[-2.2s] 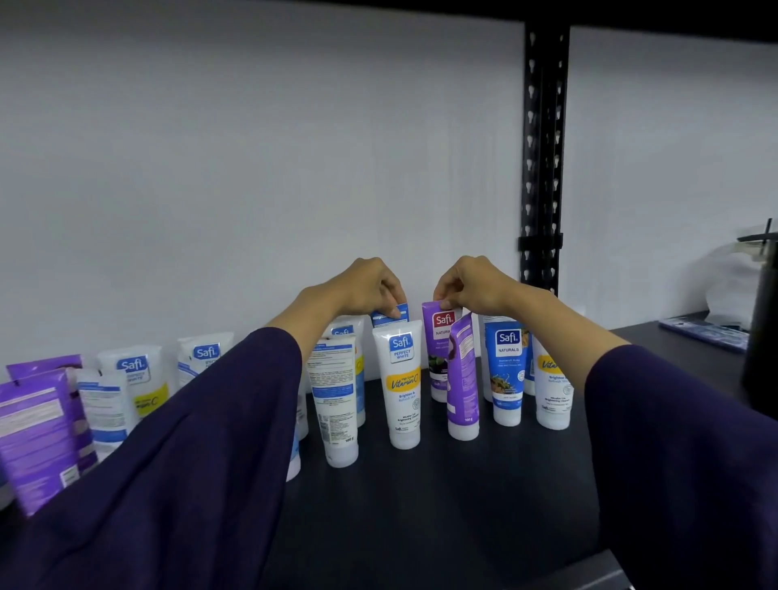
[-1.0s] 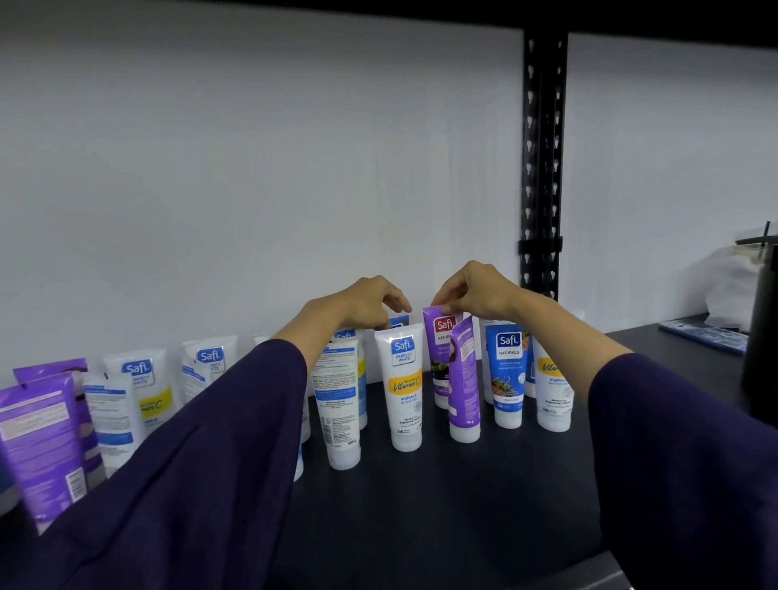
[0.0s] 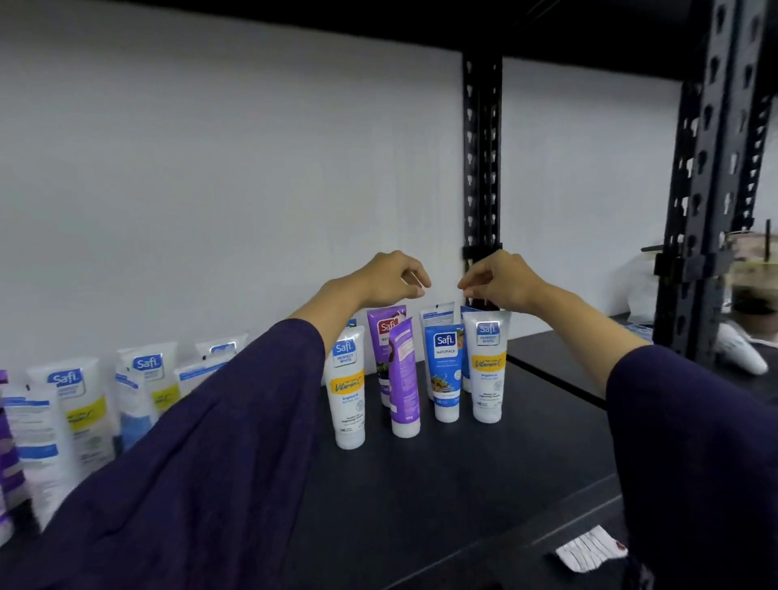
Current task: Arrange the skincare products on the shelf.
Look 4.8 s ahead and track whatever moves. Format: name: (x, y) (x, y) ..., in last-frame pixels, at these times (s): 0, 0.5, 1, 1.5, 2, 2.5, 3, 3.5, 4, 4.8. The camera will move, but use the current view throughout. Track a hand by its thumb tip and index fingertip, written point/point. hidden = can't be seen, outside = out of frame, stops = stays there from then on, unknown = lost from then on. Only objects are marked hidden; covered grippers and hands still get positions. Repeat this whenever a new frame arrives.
blue Safi Naturals tube: (445, 372) (445, 372) (445, 372) (445, 372) (445, 372) (445, 372) (445, 372) (448, 354) (456, 364) (457, 370)
white Safi tube with blue logo: (435, 319) (438, 318) (438, 318) (432, 320) (434, 320) (431, 321) (436, 331) (443, 347) stops
blue Safi Naturals tube: (467, 341) (470, 337) (475, 328) (473, 325) (467, 327) stops
left hand: (422, 290)/(428, 284) (438, 307)/(449, 302) (454, 300)/(455, 301) (439, 308)/(455, 290) (440, 312)/(446, 296) (442, 295)/(446, 287) (461, 328)/(461, 311) (475, 385)/(447, 350) (465, 406)/(439, 382) (465, 415)/(437, 390)
right hand: (466, 291)/(460, 287) (478, 307)/(474, 303) (482, 304)/(476, 309) (474, 317)/(473, 310) (476, 329)/(476, 290) (485, 305)/(479, 289) (485, 323)/(491, 299) (485, 391)/(499, 350) (489, 399)/(499, 369) (490, 398)/(501, 367)

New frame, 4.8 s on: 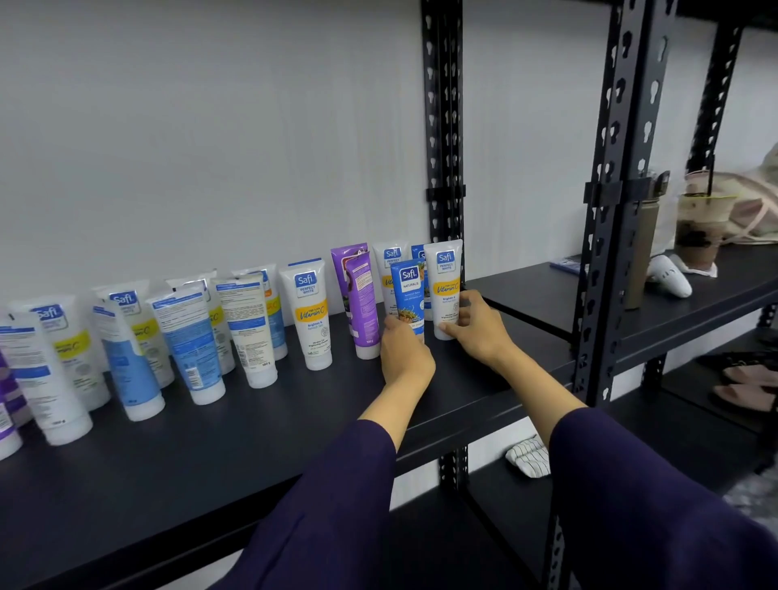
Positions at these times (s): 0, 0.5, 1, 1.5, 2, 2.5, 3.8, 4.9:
white and light-blue Safi tube: (192, 346) (192, 346) (192, 346) (192, 346) (192, 346) (193, 349) (182, 350) (175, 348)
white Vitamin C tube with orange band: (310, 314) (310, 314) (310, 314) (299, 317) (291, 316) (247, 323) stops
left hand: (419, 339)/(396, 319) (384, 335)/(378, 320) (321, 275)/(310, 236) (310, 266)/(315, 247) (308, 268)/(312, 244) (185, 278)/(194, 276) (168, 309)/(190, 274) (180, 310)/(193, 276)
right hand: (442, 323)/(453, 297) (420, 321)/(425, 315) (351, 272)/(360, 248) (362, 258)/(359, 250) (365, 266)/(355, 249) (255, 265)/(243, 253) (244, 292)/(224, 266) (243, 286)/(227, 268)

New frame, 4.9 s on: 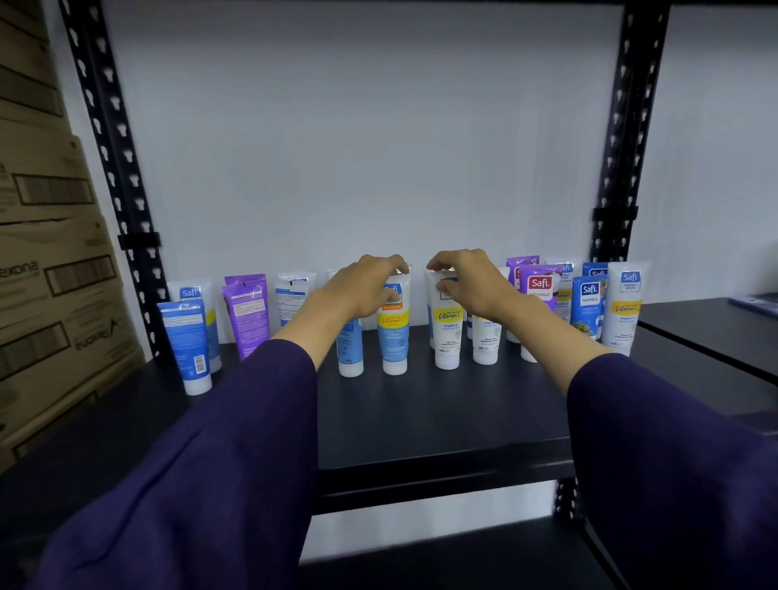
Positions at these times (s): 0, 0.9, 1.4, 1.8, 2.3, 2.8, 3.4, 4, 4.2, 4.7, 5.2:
purple Safi Naturals tube: (249, 321) (249, 321) (249, 321) (249, 321) (249, 321) (249, 321) (249, 321) (251, 341) stops
white Vitamin C tube with orange band: (293, 304) (291, 334) (290, 333) (290, 332) (289, 331) (286, 332) (276, 333) stops
white and light-blue Safi tube: (350, 341) (342, 327) (337, 328) (343, 326) (345, 327) (337, 329) (324, 335) stops
left hand: (396, 294)/(405, 269) (309, 291)/(309, 285) (295, 292)/(303, 274) (283, 293)/(300, 271) (287, 294)/(304, 275) (290, 294)/(303, 274) (214, 285)/(226, 278) (198, 308)/(197, 307) (194, 310)/(197, 302) (174, 320)/(188, 300) (181, 321)/(178, 291)
right hand: (445, 281)/(431, 265) (344, 286)/(343, 275) (332, 304)/(331, 282) (348, 284)/(334, 274) (347, 279)/(334, 277) (340, 278)/(328, 275) (262, 276)/(257, 274) (231, 283)/(234, 278) (222, 296)/(234, 285) (259, 307)/(240, 281) (240, 297)/(238, 283)

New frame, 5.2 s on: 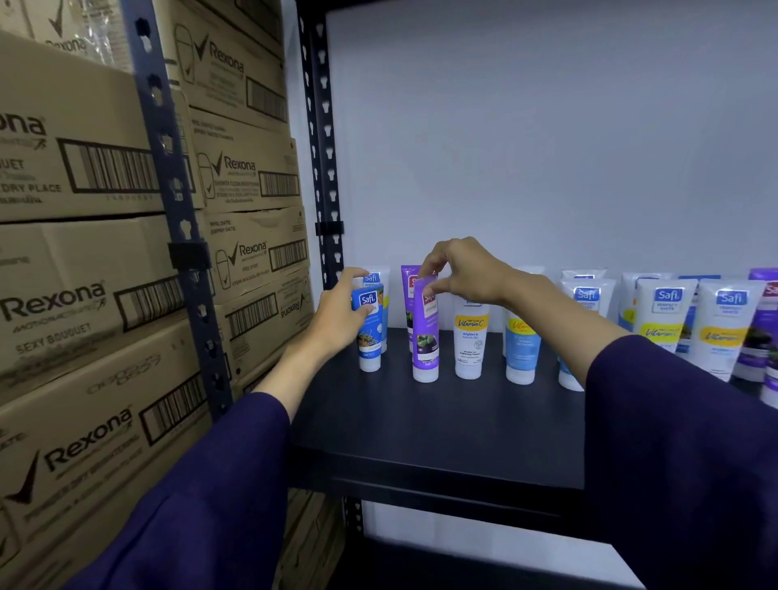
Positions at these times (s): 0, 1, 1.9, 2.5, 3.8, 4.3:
blue Safi Naturals tube: (370, 326) (370, 334) (362, 331) (345, 341) (339, 348) (348, 344)
purple Safi Naturals tube: (425, 330) (419, 335) (409, 327) (403, 344) (436, 373) (515, 398)
left hand: (369, 303)/(368, 276) (380, 349)/(367, 330) (374, 354)/(367, 333) (352, 366)/(351, 347) (349, 373)/(321, 343) (482, 335)/(476, 313)
right hand: (424, 287)/(421, 273) (415, 360)/(437, 342) (400, 355)/(419, 336) (396, 368)/(410, 345) (431, 384)/(451, 364) (558, 353)/(548, 339)

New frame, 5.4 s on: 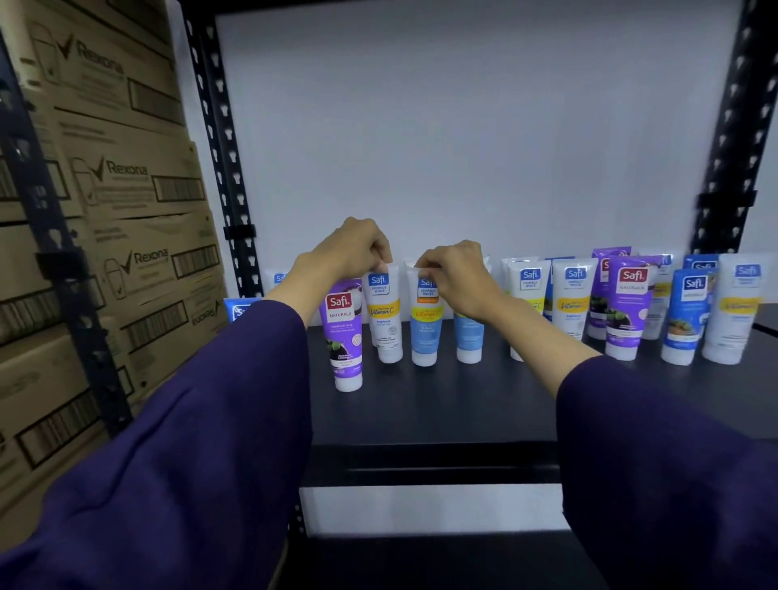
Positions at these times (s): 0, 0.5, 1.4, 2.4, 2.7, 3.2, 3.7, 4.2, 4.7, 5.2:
white Vitamin C tube with orange band: (385, 313) (443, 340) (446, 332) (440, 328) (440, 328) (442, 329) (441, 330) (441, 329) (441, 329) (457, 334)
white and light-blue Safi tube: (425, 315) (498, 337) (500, 331) (516, 327) (521, 327) (522, 327) (523, 326) (523, 327) (525, 328) (532, 332)
left hand: (381, 267)/(385, 262) (443, 283)/(454, 276) (460, 364)/(445, 337) (452, 368)/(434, 345) (452, 368)/(433, 344) (451, 367)/(426, 323) (453, 367)/(427, 334) (452, 371)/(429, 340) (448, 372)/(427, 341) (448, 301)/(428, 273)
right hand: (425, 266)/(418, 270) (499, 276)/(485, 279) (493, 366)/(505, 333) (500, 365)/(522, 334) (503, 363)/(524, 336) (506, 363)/(530, 333) (504, 365)/(530, 335) (506, 368)/(531, 337) (506, 368)/(532, 334) (539, 302)/(554, 288)

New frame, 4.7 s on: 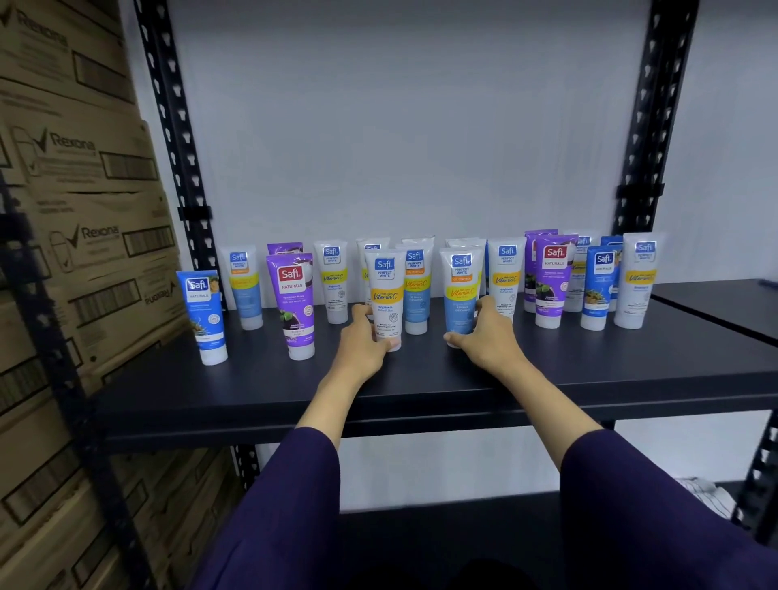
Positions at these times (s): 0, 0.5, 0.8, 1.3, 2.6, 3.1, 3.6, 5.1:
white and light-blue Safi tube: (416, 288) (416, 288) (416, 288) (417, 286) (527, 218) (531, 302) (526, 301) (504, 293)
white Vitamin C tube with yellow band: (479, 268) (479, 268) (479, 268) (474, 229) (615, 196) (613, 286) (604, 290) (571, 285)
left hand: (394, 339)/(376, 313) (389, 271)/(372, 246) (411, 230)/(410, 219) (422, 251)/(424, 246) (518, 171)/(527, 165) (533, 260)/(543, 250) (549, 339)/(519, 309) (518, 329)/(495, 323)
right hand: (445, 334)/(469, 304) (469, 272)/(484, 260) (477, 227)/(479, 219) (464, 243)/(456, 239) (592, 164)/(582, 165) (583, 249)/(572, 246) (568, 308)/(587, 280) (544, 321)/(564, 299)

